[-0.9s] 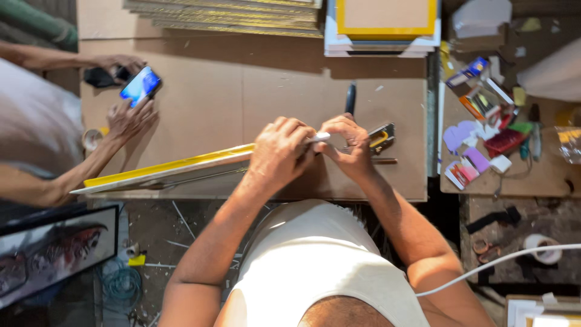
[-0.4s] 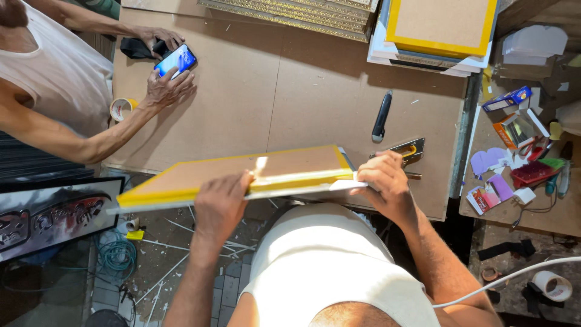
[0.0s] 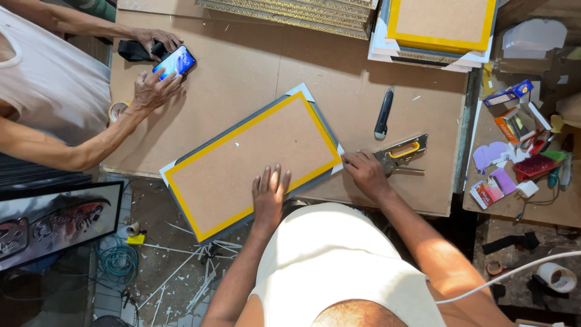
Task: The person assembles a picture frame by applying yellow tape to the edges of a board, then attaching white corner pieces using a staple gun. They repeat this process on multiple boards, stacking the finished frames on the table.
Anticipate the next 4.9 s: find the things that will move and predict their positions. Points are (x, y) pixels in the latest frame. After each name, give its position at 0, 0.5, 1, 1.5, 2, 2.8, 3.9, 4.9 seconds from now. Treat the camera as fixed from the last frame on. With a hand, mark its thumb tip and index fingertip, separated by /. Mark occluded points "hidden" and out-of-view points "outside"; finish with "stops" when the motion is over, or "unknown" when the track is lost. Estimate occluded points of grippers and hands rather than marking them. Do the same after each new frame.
yellow-taped picture frame: (251, 163) (248, 163) (250, 162) (245, 163) (245, 163) (252, 164) (347, 180) (402, 246)
metal staple gun with yellow trim: (401, 154) (401, 154) (401, 156) (375, 179) (358, 175) (402, 160) stops
white corner piece: hidden hidden hidden hidden hidden hidden (506, 155) (460, 120)
left hand: (278, 191)/(288, 169) (337, 175)/(340, 156) (339, 169)/(337, 157) (342, 170)/(339, 158) (342, 170)/(339, 157) (184, 201)/(164, 198) (339, 195)/(321, 190) (444, 225)/(438, 221)
right hand: (349, 167)/(346, 163) (345, 165)/(342, 160) (382, 179)/(392, 151) (362, 181)/(372, 181) (348, 175)/(361, 176) (332, 181)/(329, 164) (492, 156)/(508, 148) (504, 127)/(506, 119)

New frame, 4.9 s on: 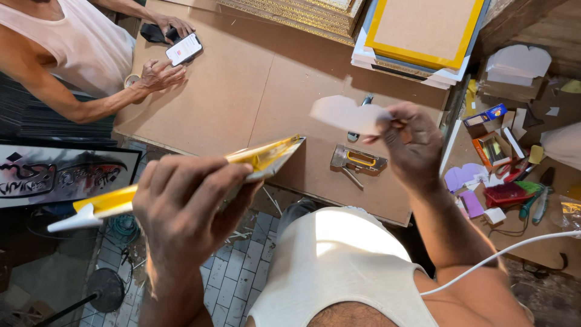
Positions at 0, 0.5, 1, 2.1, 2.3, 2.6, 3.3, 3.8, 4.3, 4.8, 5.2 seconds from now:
yellow-taped picture frame: (204, 180) (176, 156) (171, 169) (227, 182) (230, 158) (233, 150) stops
metal staple gun with yellow trim: (359, 163) (359, 163) (359, 163) (359, 163) (359, 163) (359, 163) (354, 162) (344, 164) (345, 178) (326, 187) (321, 187)
white corner piece: (350, 114) (245, 124) (235, 144) (295, 227) (296, 188) (304, 182) stops
left hand: (260, 179)/(239, 168) (238, 141)/(196, 107) (233, 161)/(219, 144) (242, 245)/(249, 215) (273, 208)/(283, 182) (295, 202)/(300, 171) (314, 187)/(308, 175) stops
right hand: (384, 126)/(388, 119) (280, 126)/(288, 112) (271, 145)/(287, 125) (296, 219)/(294, 212) (311, 194)/(308, 190) (317, 189)/(312, 184) (330, 181)/(323, 172) (344, 183)/(350, 162) (338, 185)/(352, 179) (322, 196)/(340, 188) (318, 191)/(335, 186)

